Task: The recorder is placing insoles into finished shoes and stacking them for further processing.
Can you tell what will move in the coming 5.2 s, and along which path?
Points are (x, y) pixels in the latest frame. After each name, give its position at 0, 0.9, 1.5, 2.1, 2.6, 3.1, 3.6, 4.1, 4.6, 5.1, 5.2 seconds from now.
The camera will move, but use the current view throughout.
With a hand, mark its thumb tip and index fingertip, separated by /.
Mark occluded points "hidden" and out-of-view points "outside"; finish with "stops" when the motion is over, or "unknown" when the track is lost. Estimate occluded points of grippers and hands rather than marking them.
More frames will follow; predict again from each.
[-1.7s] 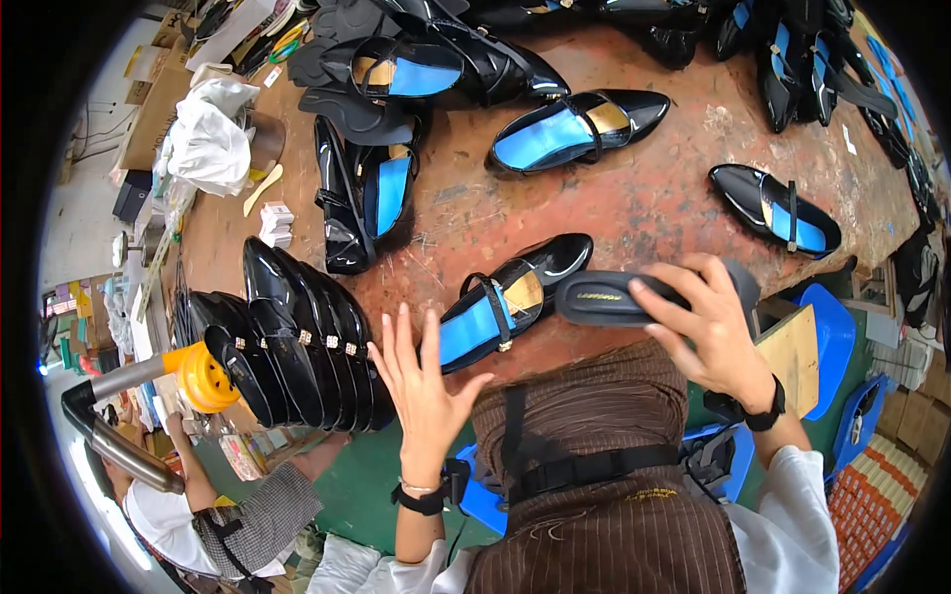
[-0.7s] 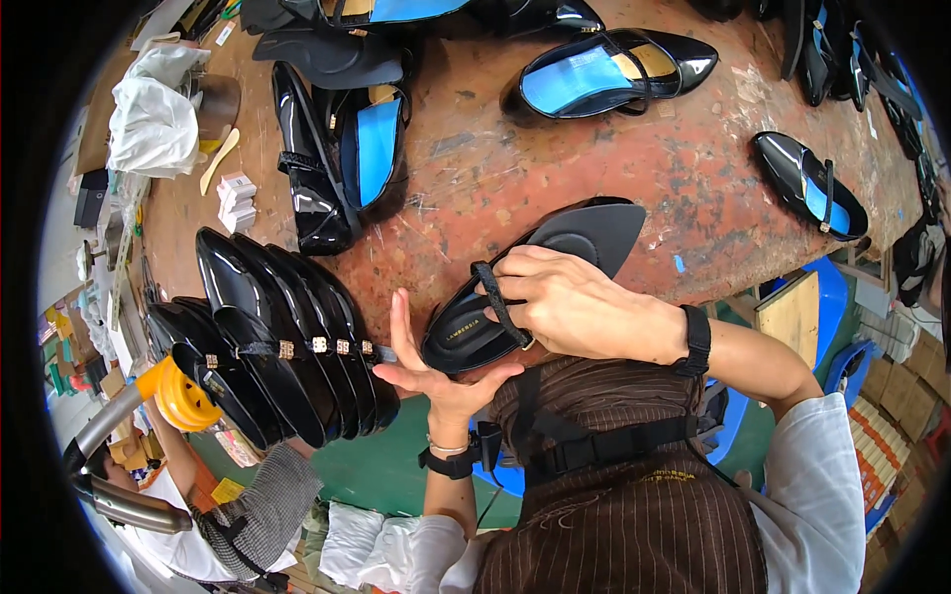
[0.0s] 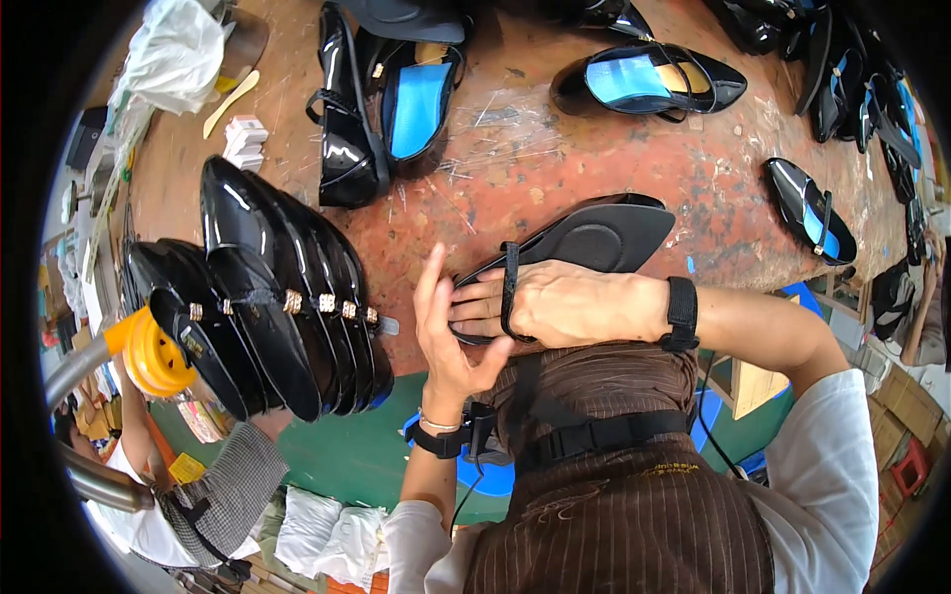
black patent strap shoe: (542, 267) (609, 223) (597, 215) (604, 205) (474, 263) (230, 296) (215, 294) stops
dark gray insole: (565, 264) (623, 287) (593, 248) (601, 233) hidden hidden hidden hidden hidden hidden hidden
dark gray insole: hidden hidden hidden hidden hidden hidden (941, 231) (848, 265) (846, 264) (849, 277) (851, 282)
left hand: (510, 332)/(449, 264) (594, 361)/(593, 331) (602, 349)/(599, 314) (602, 347)/(601, 318) (465, 423)/(452, 387) (338, 378)/(302, 380) outside outside unknown
right hand: (505, 350)/(468, 321) (630, 324)/(628, 291) (596, 238)/(590, 185) (581, 213)/(596, 179) (736, 180)/(709, 148) unknown

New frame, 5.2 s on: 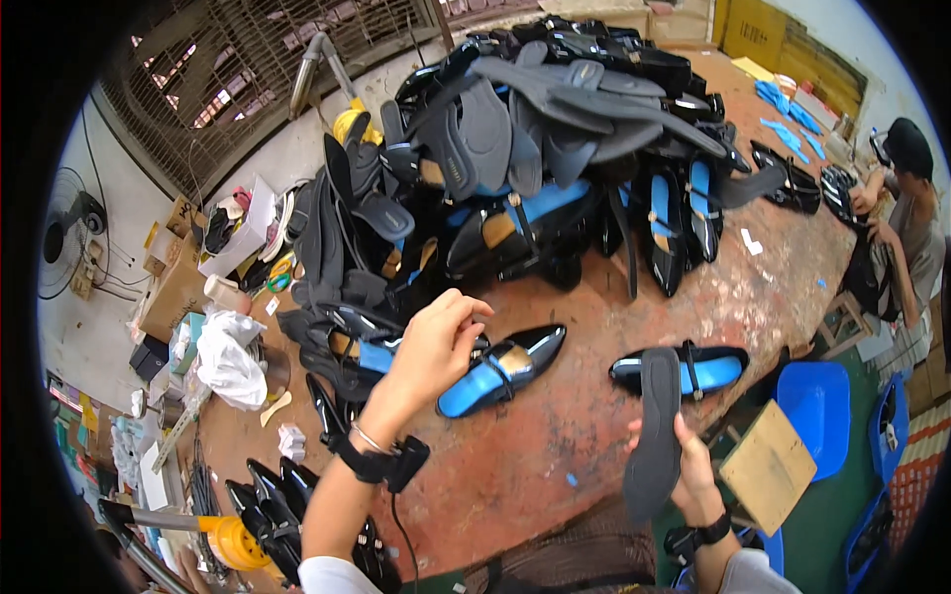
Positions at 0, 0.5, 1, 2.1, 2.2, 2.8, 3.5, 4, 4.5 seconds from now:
black patent strap shoe: (520, 227) (505, 225) (478, 498) (442, 516) (441, 517) (433, 518) (455, 517) (459, 496) (468, 489)
dark gray insole: (654, 435) (672, 490) (558, 466) (453, 514) (453, 514) (448, 515) (458, 519) (444, 540) (444, 516)
left hand: (483, 325)/(492, 309) (613, 207)/(567, 181) (459, 563)/(449, 557) (466, 561)/(381, 535) (467, 561)/(382, 536) (468, 565)/(389, 531) (434, 541)/(418, 535) (529, 558)/(516, 548) (539, 552)/(520, 529)
right hand: (682, 413)/(639, 423) (709, 449)/(665, 453) (609, 470)/(598, 443) (475, 542)/(457, 532) (476, 542)/(457, 532) (477, 544)/(454, 532) (480, 544)/(467, 532) (497, 535)/(482, 523) (492, 497)/(468, 474)

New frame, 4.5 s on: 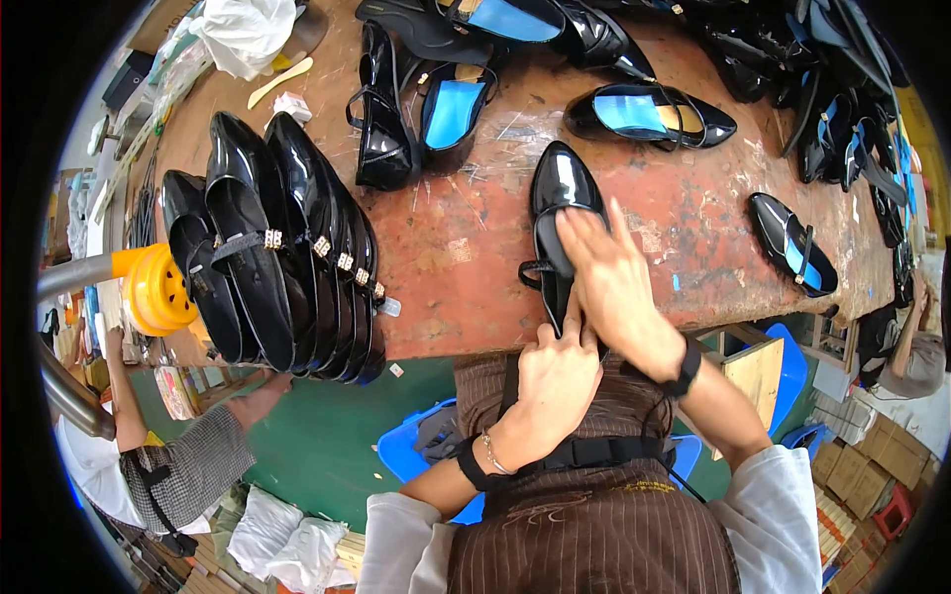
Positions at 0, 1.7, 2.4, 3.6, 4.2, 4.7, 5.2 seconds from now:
black patent strap shoe: (568, 238) (127, 186) (173, 234) stops
black patent strap shoe: hidden hidden hidden (938, 222) (605, 257) (582, 242) (577, 224)
dark gray insole: hidden hidden (869, 53) (824, 346) (700, 288) (564, 277) (549, 282)
left hand: (587, 363)/(578, 322) (259, 347)/(225, 325) (238, 300)/(198, 292) (837, 279)/(855, 241) (504, 318)/(480, 239) (515, 341)/(411, 229) (508, 342)/(430, 225)
right hand: (578, 263)/(565, 218) (744, 229)/(733, 184) unknown

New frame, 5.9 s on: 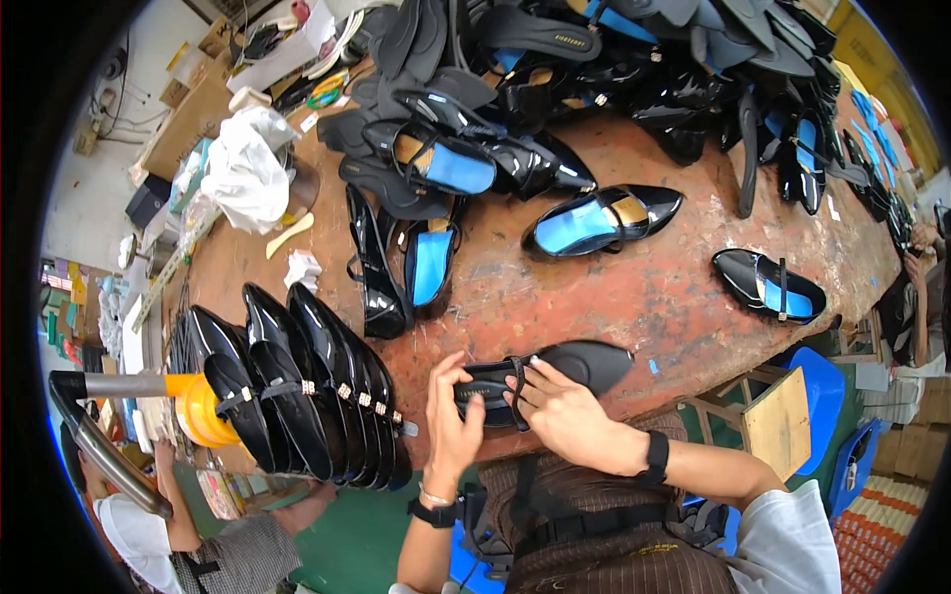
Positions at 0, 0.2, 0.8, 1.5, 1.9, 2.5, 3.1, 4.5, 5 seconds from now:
black patent strap shoe: (532, 386) (552, 353) (567, 341) (572, 335) (558, 366) (454, 381) stops
black patent strap shoe: hidden hidden hidden hidden hidden hidden (732, 85) (578, 373) (578, 374)
dark gray insole: (547, 380) (556, 346) (570, 369) (577, 365) (555, 381) hidden hidden (444, 409) (444, 409)
dark gray insole: (746, 153) (746, 153) (746, 153) (746, 153) (746, 153) (731, 164) (803, 351) (592, 380) (590, 383)
left hand: (478, 403)/(470, 382) (542, 442)/(526, 408) (596, 452)/(588, 428) (603, 449)/(595, 423) (573, 467)/(562, 441) (600, 272)/(607, 230) (740, 63)/(730, 46) (567, 440)/(471, 376) (565, 447)/(482, 363)
right hand: (542, 411)/(523, 386) (586, 318)/(586, 285) (571, 367)/(561, 323) (566, 365)/(557, 328) (575, 397)/(544, 377) (734, 167)/(751, 149) (806, 352)/(789, 350) (566, 422)/(555, 403) (557, 424)/(537, 402)

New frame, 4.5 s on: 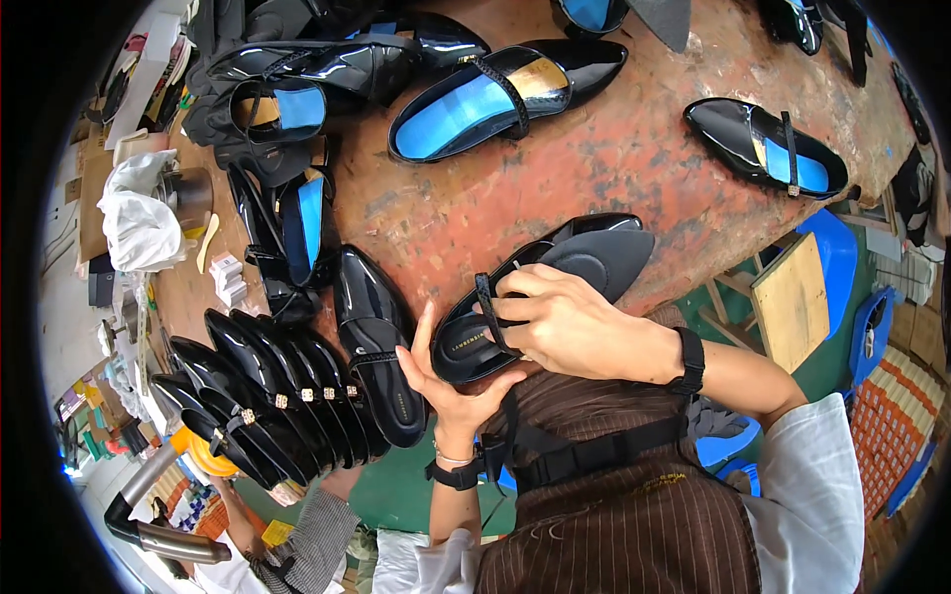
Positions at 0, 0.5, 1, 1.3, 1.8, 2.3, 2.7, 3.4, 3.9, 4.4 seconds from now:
black patent strap shoe: (528, 297) (534, 298) (538, 287) (547, 259) (565, 234) (566, 227) (559, 228) (565, 213) (343, 333) (330, 323)
dark gray insole: (547, 301) (546, 305) (547, 292) (549, 273) (560, 285) (561, 271) (552, 271) (571, 250) (339, 374) hidden
left hand: (535, 376)/(392, 343) (531, 388)/(403, 322) (462, 349)/(458, 325) (539, 354)/(492, 314) (579, 374)/(575, 328) (595, 364)/(580, 330) (596, 362)/(579, 344) (595, 362)/(582, 318) (408, 441)/(395, 433) (428, 369)/(393, 337)
right hand: (527, 357)/(509, 337) (519, 357)/(490, 336) (529, 348)/(507, 334) (555, 261)/(538, 232) (578, 293)/(553, 254) (571, 278)/(562, 221) (589, 291)/(572, 236) (551, 220)/(558, 214) outside (815, 49)/(828, 36)

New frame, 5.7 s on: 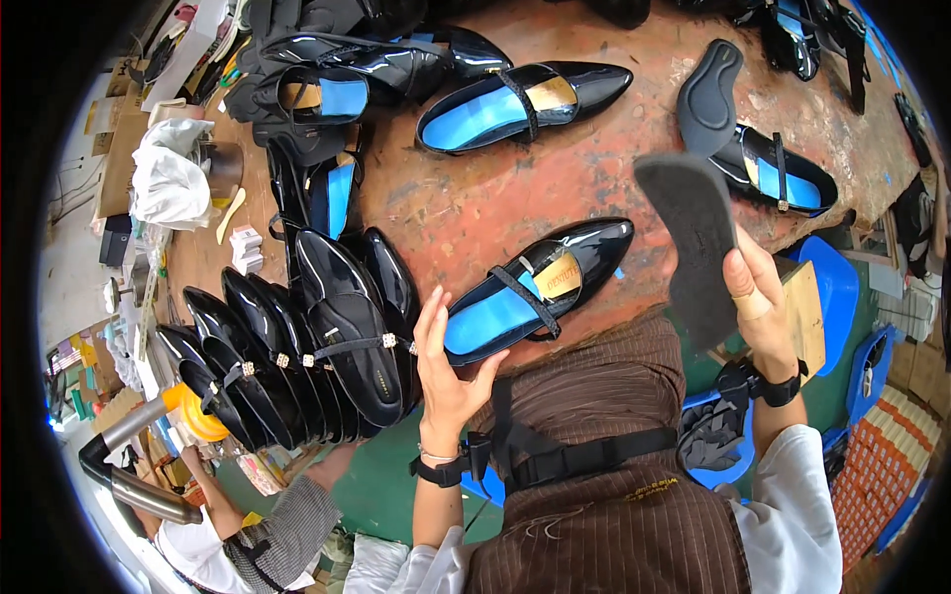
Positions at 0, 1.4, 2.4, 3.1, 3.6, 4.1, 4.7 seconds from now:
black patent strap shoe: (532, 291) (525, 300) (552, 240) (562, 226) (549, 227) (468, 276) (345, 318)
dark gray insole: (694, 249) (545, 298) (535, 294) (555, 264) (550, 260) hidden hidden
dark gray insole: (709, 98) (709, 98) (709, 98) (709, 98) (709, 98) (709, 98) (652, 98)
left hand: (503, 348)/(443, 301) (528, 374)/(390, 341) (567, 364)/(561, 316) (573, 356)/(566, 317) (575, 357)/(567, 328) (482, 407)/(463, 377) (407, 403)/(377, 402)
right hand: (709, 261)/(671, 209) (534, 341)/(500, 326) (548, 266)/(551, 254) (557, 237)/(549, 199) (532, 240)/(530, 201) (586, 206)/(546, 192) (671, 74)/(676, 74)

